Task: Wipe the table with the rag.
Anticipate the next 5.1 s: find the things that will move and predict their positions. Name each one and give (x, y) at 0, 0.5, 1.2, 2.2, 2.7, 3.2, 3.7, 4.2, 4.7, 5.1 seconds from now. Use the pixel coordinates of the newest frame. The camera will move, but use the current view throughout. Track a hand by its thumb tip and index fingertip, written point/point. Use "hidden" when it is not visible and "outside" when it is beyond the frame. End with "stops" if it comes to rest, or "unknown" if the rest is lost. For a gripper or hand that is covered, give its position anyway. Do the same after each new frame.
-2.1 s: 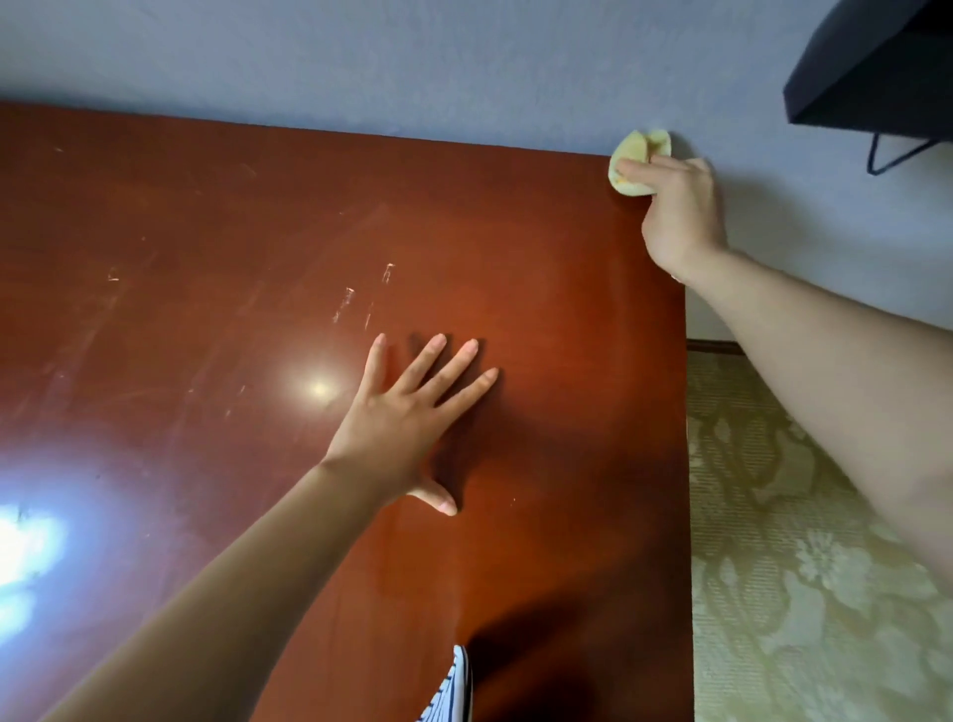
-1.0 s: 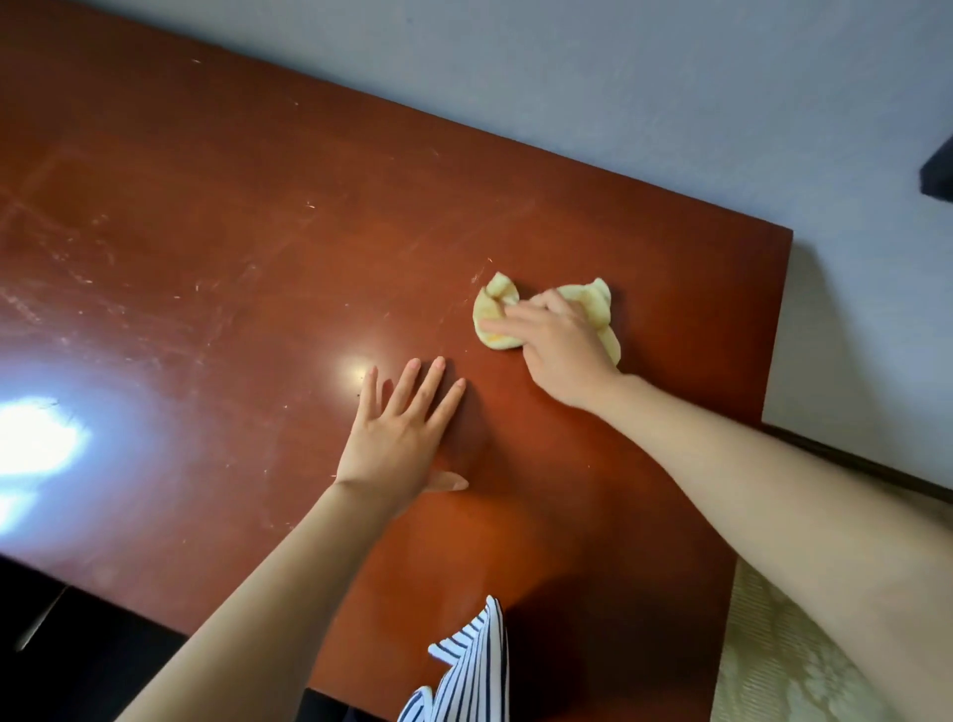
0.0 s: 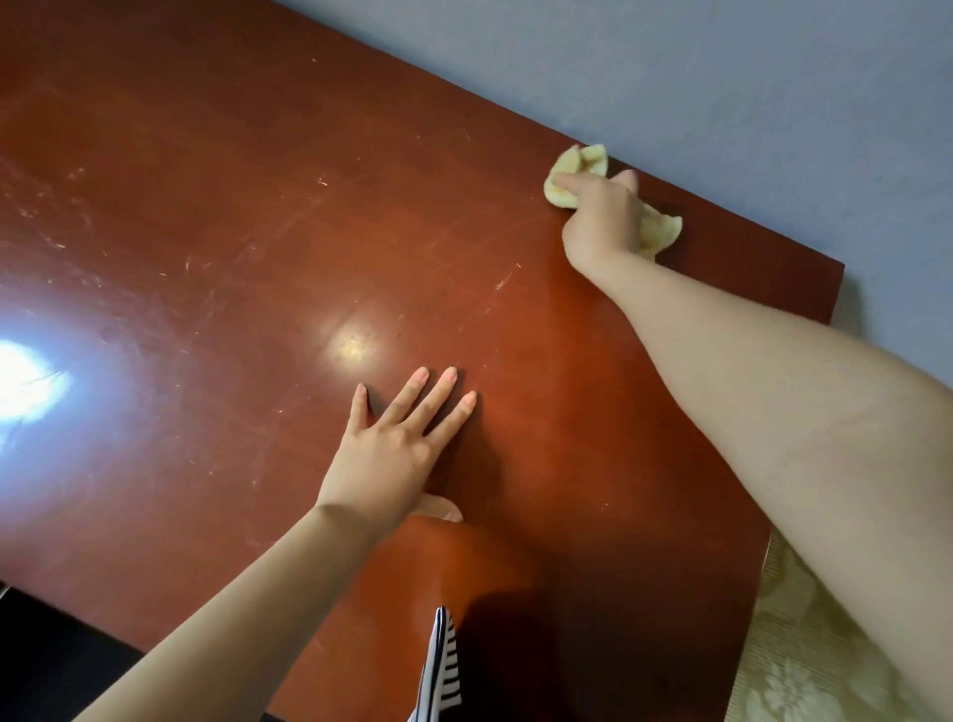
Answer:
yellow rag: (599, 195) (544, 362) (663, 218) (475, 256) (429, 444) (411, 626) (649, 526) (450, 517) (347, 641) (396, 577)
left hand: (464, 514)/(468, 393) (454, 509)/(461, 389) (467, 519)/(470, 395) (461, 506)/(448, 387) (335, 604)/(214, 507) (293, 657)/(142, 557) (293, 654)/(140, 563) (309, 650)/(159, 557) (294, 676)/(144, 565) (286, 695)/(146, 568)
right hand: (591, 205)/(562, 172) (539, 390)/(494, 376) (674, 232)/(632, 198) (458, 279)/(421, 255) (403, 481)/(357, 458) (391, 688)/(351, 668) (650, 516)/(634, 470) (409, 535)/(392, 489) (346, 694)/(298, 691) (423, 561)/(363, 573)

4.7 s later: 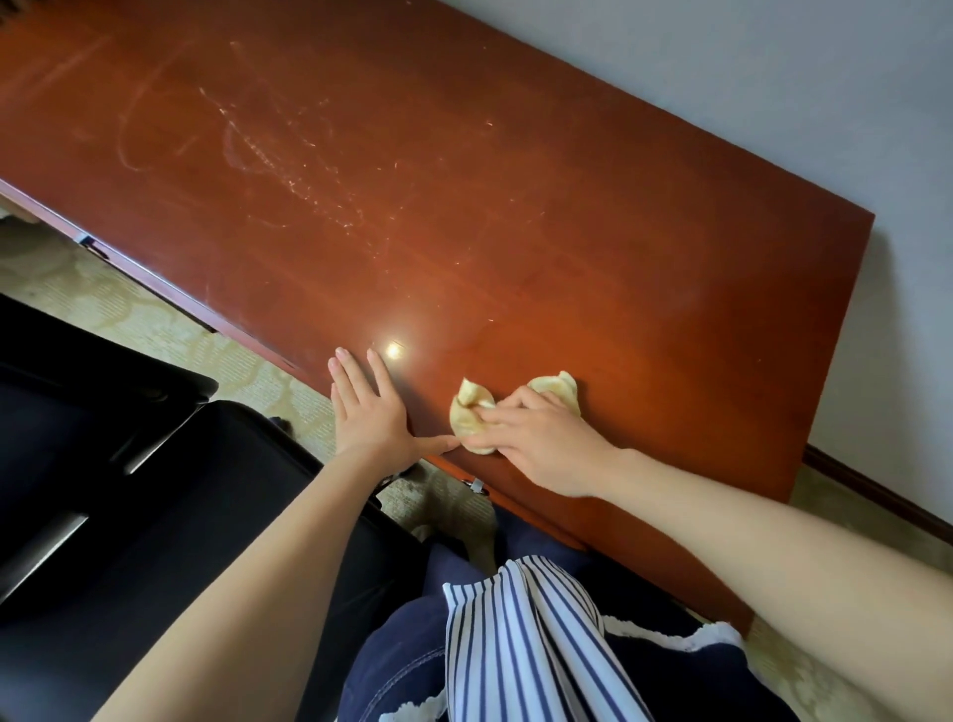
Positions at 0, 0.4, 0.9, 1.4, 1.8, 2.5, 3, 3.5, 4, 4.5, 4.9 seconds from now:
yellow rag: (508, 409) (538, 380) (502, 327) (544, 433) (595, 301) (475, 246) (504, 376) (573, 267) (537, 230) (499, 399) (485, 421)
left hand: (463, 438)/(364, 349) (454, 454)/(366, 350) (450, 454)/(360, 352) (450, 438)/(362, 347) (453, 436)/(375, 319) (459, 427)/(380, 313) (453, 428)/(374, 313) (453, 434)/(374, 318) (454, 423)/(376, 310) (440, 427)/(373, 314) (377, 423)/(319, 363)
right hand: (505, 446)/(469, 443) (560, 369)/(514, 376) (490, 343)/(448, 331) (553, 471)/(515, 473) (597, 300)/(567, 287) (462, 265)/(425, 250) (499, 413)/(458, 406) (579, 269)/(549, 254) (522, 236)/(495, 221) (492, 432)/(453, 430) (495, 416)/(468, 455)

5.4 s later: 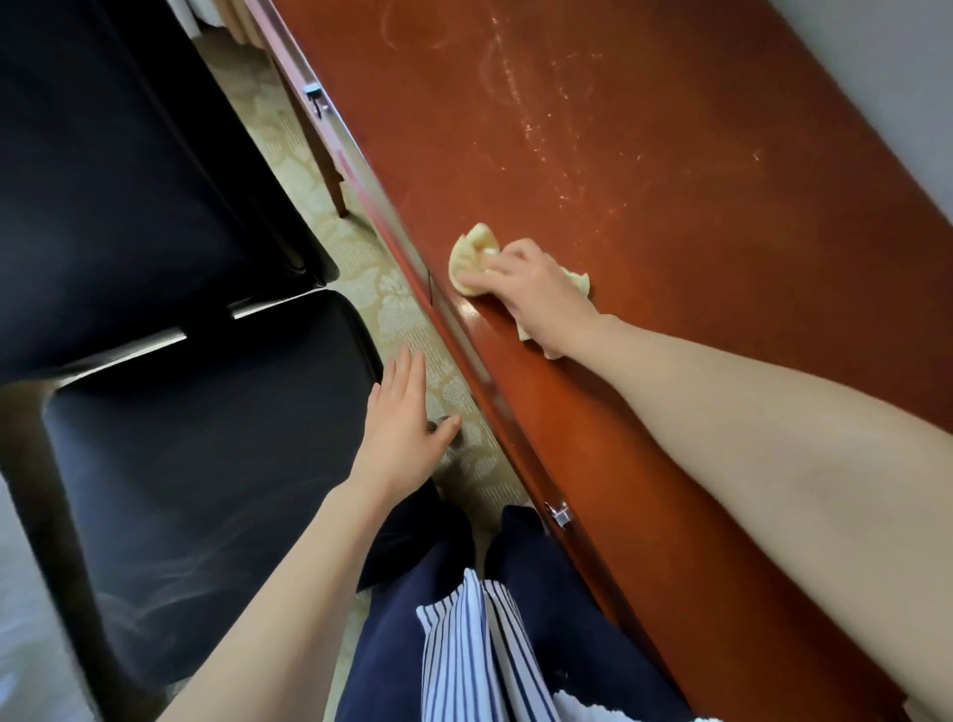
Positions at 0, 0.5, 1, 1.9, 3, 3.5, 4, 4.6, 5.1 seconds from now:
yellow rag: (500, 274) (542, 376) (662, 406) (670, 306) (727, 239) (588, 345) (762, 286) (739, 218) (630, 358)
left hand: (456, 405)/(411, 335) (475, 365)/(445, 296) (557, 352)/(467, 257) (616, 344)/(492, 244) (584, 379)/(492, 247) (582, 376)/(491, 243) (594, 381)/(501, 244) (587, 376)/(498, 240) (570, 376)/(479, 247)
right hand: (491, 284)/(463, 273) (543, 409)/(496, 385) (670, 428)/(634, 381) (646, 329)/(650, 300) (709, 246)/(706, 214) (563, 361)/(536, 341) (776, 294)/(762, 267) (719, 229)/(712, 202) (618, 381)/(597, 360)

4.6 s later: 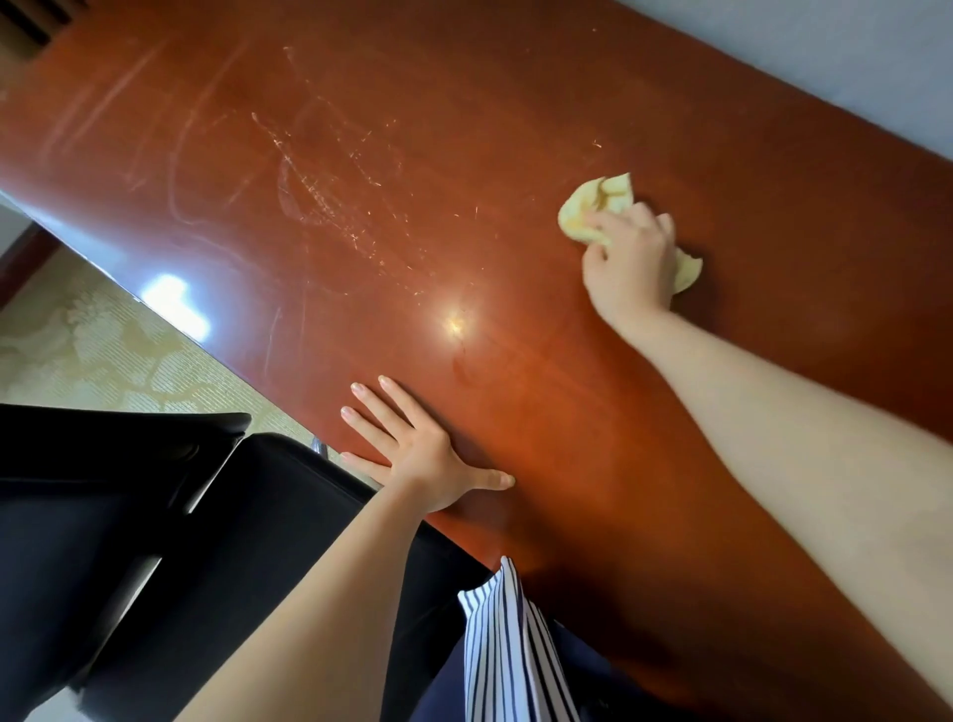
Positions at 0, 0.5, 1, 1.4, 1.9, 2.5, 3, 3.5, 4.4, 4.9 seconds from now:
yellow rag: (616, 226) (562, 439) (773, 383) (920, 286) (669, 416) (797, 284) (735, 156) (683, 362) (790, 109) (626, 204)
left hand: (527, 476)/(377, 376) (511, 483)/(366, 385) (599, 484)/(532, 331) (634, 473)/(582, 305) (626, 478)/(583, 303) (624, 488)/(582, 313) (613, 473)/(577, 307) (611, 477)/(573, 308) (614, 476)/(581, 311) (611, 465)/(577, 303)
right hand: (600, 248)/(582, 219) (561, 467)/(528, 458) (792, 392)/(770, 362) (895, 293)/(886, 254) (677, 439)/(638, 427) (830, 289)/(793, 268) (728, 180)/(701, 151) (687, 386)/(653, 373) (788, 98)/(784, 60) (627, 210)/(597, 185)

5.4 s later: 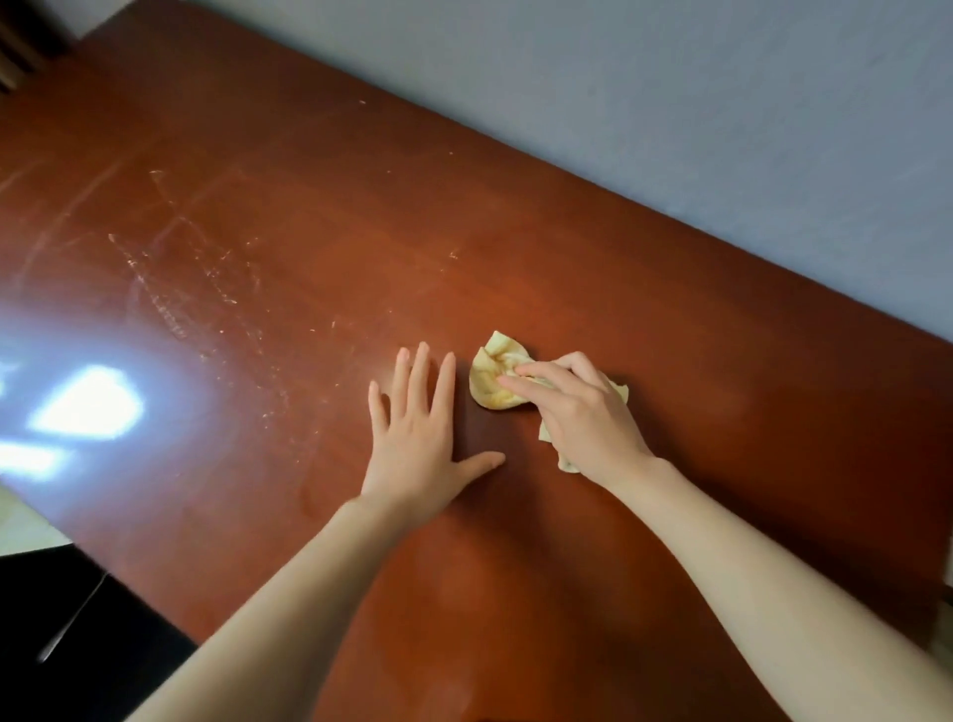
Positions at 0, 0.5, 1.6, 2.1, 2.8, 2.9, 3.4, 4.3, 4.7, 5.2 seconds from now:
yellow rag: (532, 389) (671, 225) (588, 285) (630, 205) (473, 261) (428, 288) (318, 448) (311, 483) (336, 341) (343, 579)
left hand: (505, 443)/(445, 340) (544, 405)/(475, 293) (537, 400)/(475, 286) (540, 402)/(477, 287) (462, 397)/(441, 319) (406, 423)/(365, 348) (216, 503)/(104, 461) (240, 515)/(96, 466) (244, 509)/(88, 467) (219, 516)/(80, 471)
right hand: (555, 399)/(515, 375) (679, 234)/(656, 200) (604, 291)/(568, 268) (637, 205)/(619, 172) (474, 267)/(438, 239) (437, 293)/(396, 268) (340, 455)/(278, 443) (357, 487)/(294, 492) (351, 358)/(314, 318) (363, 613)/(324, 610)

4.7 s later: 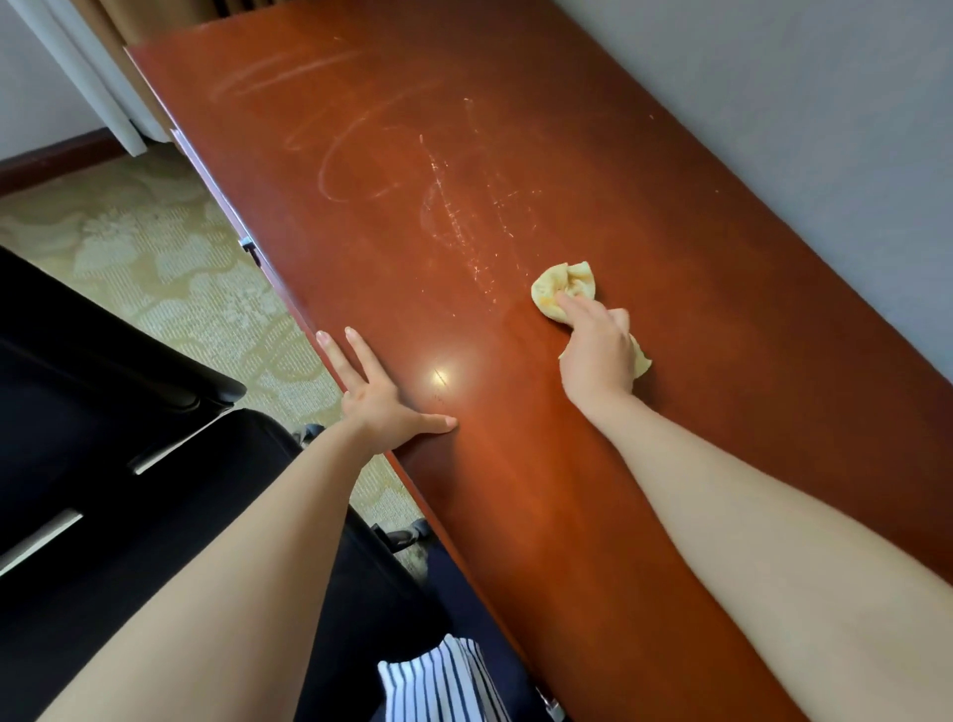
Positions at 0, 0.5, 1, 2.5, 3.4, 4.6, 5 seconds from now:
yellow rag: (579, 311) (543, 514) (398, 405) (498, 270) (483, 366) (435, 346) (320, 270)
left hand: (456, 419)/(342, 325) (445, 415)/(352, 325) (350, 424)/(315, 377) (421, 350)/(316, 366) (406, 352)/(317, 362) (459, 375)/(321, 365) (448, 370)/(316, 372)
right hand: (585, 330)/(569, 283) (553, 551)/(519, 534) (412, 412)/(390, 408) (516, 267)/(493, 255) (508, 367)/(478, 364) (446, 349)/(419, 348) (319, 266)/(298, 266)

